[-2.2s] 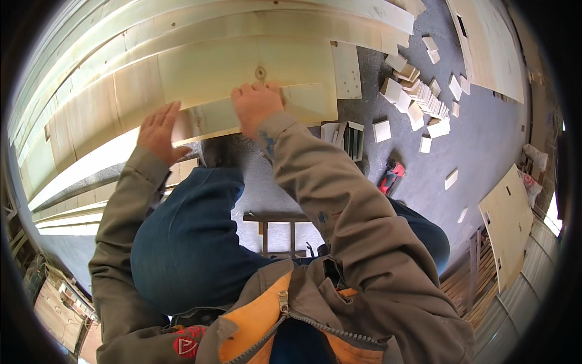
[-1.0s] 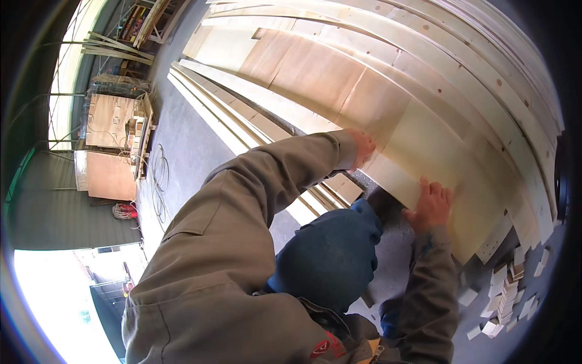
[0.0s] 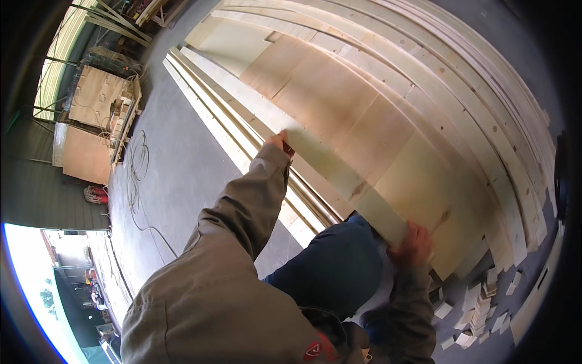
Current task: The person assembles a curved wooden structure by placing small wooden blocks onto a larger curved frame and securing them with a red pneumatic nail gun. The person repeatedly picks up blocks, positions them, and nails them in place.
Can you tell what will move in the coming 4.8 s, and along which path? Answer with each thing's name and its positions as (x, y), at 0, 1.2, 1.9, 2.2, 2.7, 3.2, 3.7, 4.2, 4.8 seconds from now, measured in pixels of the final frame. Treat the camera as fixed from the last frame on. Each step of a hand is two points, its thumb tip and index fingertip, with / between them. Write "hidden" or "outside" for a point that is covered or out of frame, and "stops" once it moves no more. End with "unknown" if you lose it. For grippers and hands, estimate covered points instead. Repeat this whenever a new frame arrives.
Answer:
long pale wooden strip: (284, 125) (328, 131) (393, 181) (392, 182) (385, 166) (394, 177) (386, 170) (391, 174) (394, 176)
small square wooden block: (443, 309) (443, 309) (443, 309) (443, 309) (450, 309) (443, 247) stops
left hand: (281, 129)/(285, 132) (297, 122)/(295, 127) (396, 220)/(421, 206) (396, 214)/(416, 205) (398, 217)/(416, 208) (408, 233)/(429, 224) (410, 232)/(425, 229) (410, 232)/(425, 230) (409, 231)/(427, 225)
right hand: (396, 241)/(409, 219) (404, 224)/(417, 208) (448, 297)/(456, 302) (434, 313)/(439, 324) (441, 307)/(446, 315) (427, 248)/(447, 252) (422, 253)/(447, 240) stops

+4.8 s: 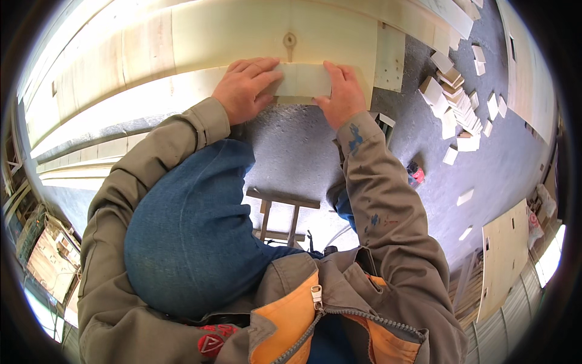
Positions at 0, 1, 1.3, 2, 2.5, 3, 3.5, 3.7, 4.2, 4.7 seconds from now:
long pale wooden strip: (145, 96) (119, 125) (119, 125) (119, 125) (119, 125) (119, 125) (132, 108) (132, 108) (136, 107) (139, 103)
red pneumatic nail gun: (415, 173) (415, 173) (400, 180) (413, 179) (488, 209) outside (388, 268) (373, 248) (349, 192) (305, 139)
left hand: (267, 97)/(280, 73) (193, 71)/(190, 35) (187, 66)/(184, 39) (189, 61)/(184, 41) (182, 8)/outside (298, 99)/(305, 50) (302, 95)/(302, 53) (300, 94)/(302, 55) stops
right hand: (318, 98)/(326, 63) (413, 167)/(420, 173) (396, 171)/(402, 173) (394, 175)/(396, 177) (476, 168)/(475, 171) (424, 188)/(412, 184) (379, 159)/(376, 155) (369, 156)/(368, 154) (352, 146)/(353, 139) (306, 144)/(314, 135)

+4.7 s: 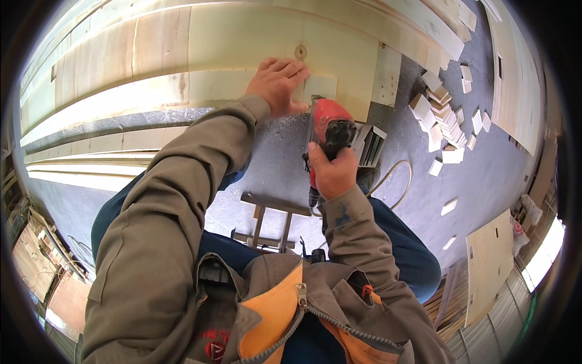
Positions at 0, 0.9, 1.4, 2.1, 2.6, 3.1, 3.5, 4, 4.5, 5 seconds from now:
long pale wooden strip: (155, 93) (162, 85) (164, 85) (165, 85) (165, 84) (166, 85) (165, 84) (165, 84) (165, 84) (119, 83)
red pneumatic nail gun: (327, 136) (311, 136) (311, 135) (312, 134) (313, 133) (318, 115) (316, 111) (313, 111) stops
right hand: (309, 149)/(316, 142) (292, 153)/(300, 142) (292, 153)/(300, 142) (291, 153)/(300, 140) (292, 151)/(300, 139) (298, 131)/(307, 120) (298, 131)/(306, 118) (292, 130)/(301, 119) stops

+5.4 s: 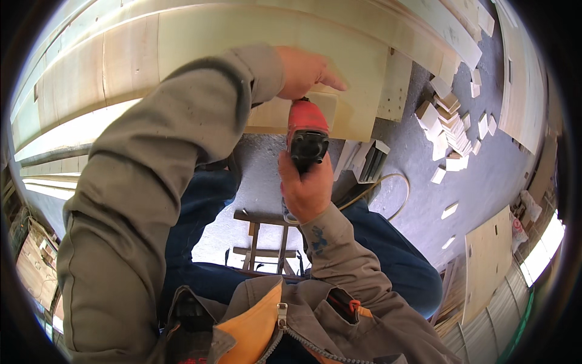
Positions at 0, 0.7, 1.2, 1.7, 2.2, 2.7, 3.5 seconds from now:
right hand: (280, 161)/(291, 144) (278, 164)/(290, 144) (278, 165)/(289, 146) (281, 162)/(292, 145) (281, 169)/(290, 150) (279, 172)/(291, 151) (279, 176)/(289, 157)

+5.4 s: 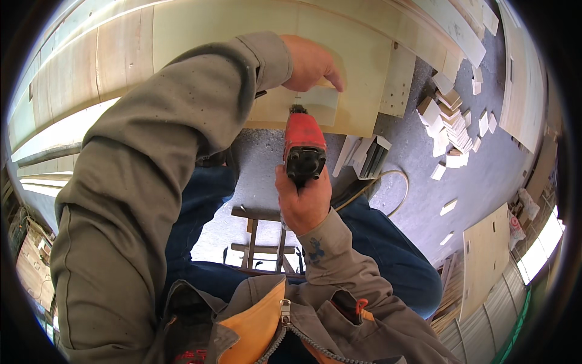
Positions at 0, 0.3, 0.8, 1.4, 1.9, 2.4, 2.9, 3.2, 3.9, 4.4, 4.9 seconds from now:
long pale wooden strip: (82, 122) (82, 122) (82, 122) (82, 122) (82, 122) (82, 122) (113, 105) (117, 118) (103, 93) (118, 94) (120, 95)
small square wooden block: (321, 105) (321, 105) (321, 105) (321, 105) (321, 105) (321, 105) (321, 105) (315, 126) (318, 86) (324, 87) (324, 87)
red pneumatic nail gun: (304, 151) (303, 154) (303, 159) (302, 157) (298, 182) (353, 222) (355, 202) (355, 201) (354, 198) (348, 182) (322, 158)
left hand: (307, 77)/(338, 87) (307, 76)/(338, 88) (309, 77)/(338, 87) (309, 77)/(338, 87) (310, 77)/(338, 83) (206, 106)/(237, 47) (218, 122)/(233, 78) (214, 130)/(234, 97) (210, 74)/(219, 52) (232, 122)/(253, 88) (223, 119)/(253, 88)
right hand: (278, 178)/(288, 157) (278, 184)/(287, 160) (279, 187)/(288, 163) (279, 187)/(289, 159) (284, 205)/(294, 182) (332, 235)/(342, 219) (337, 213)/(340, 208) (339, 210)/(339, 202) (338, 207)/(340, 204) (332, 196)/(330, 183) (299, 179)/(308, 164)

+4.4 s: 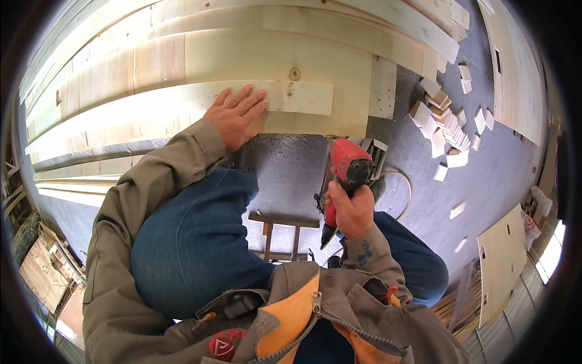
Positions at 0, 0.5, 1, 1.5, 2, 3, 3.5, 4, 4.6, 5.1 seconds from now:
red pneumatic nail gun: (346, 171) (322, 152) (317, 132) (312, 121) (311, 119) (309, 128) (310, 128) (310, 135) stops
left hand: (250, 130)/(266, 101) (243, 128)/(266, 102) (243, 123)/(263, 105) stops
right hand: (333, 183)/(331, 174) (304, 170)/(311, 159) (295, 147)/(305, 136) (289, 137)/(299, 124) (288, 136)/(297, 120) (288, 146)/(295, 129) (288, 145)/(295, 129) (289, 152)/(296, 136) stops

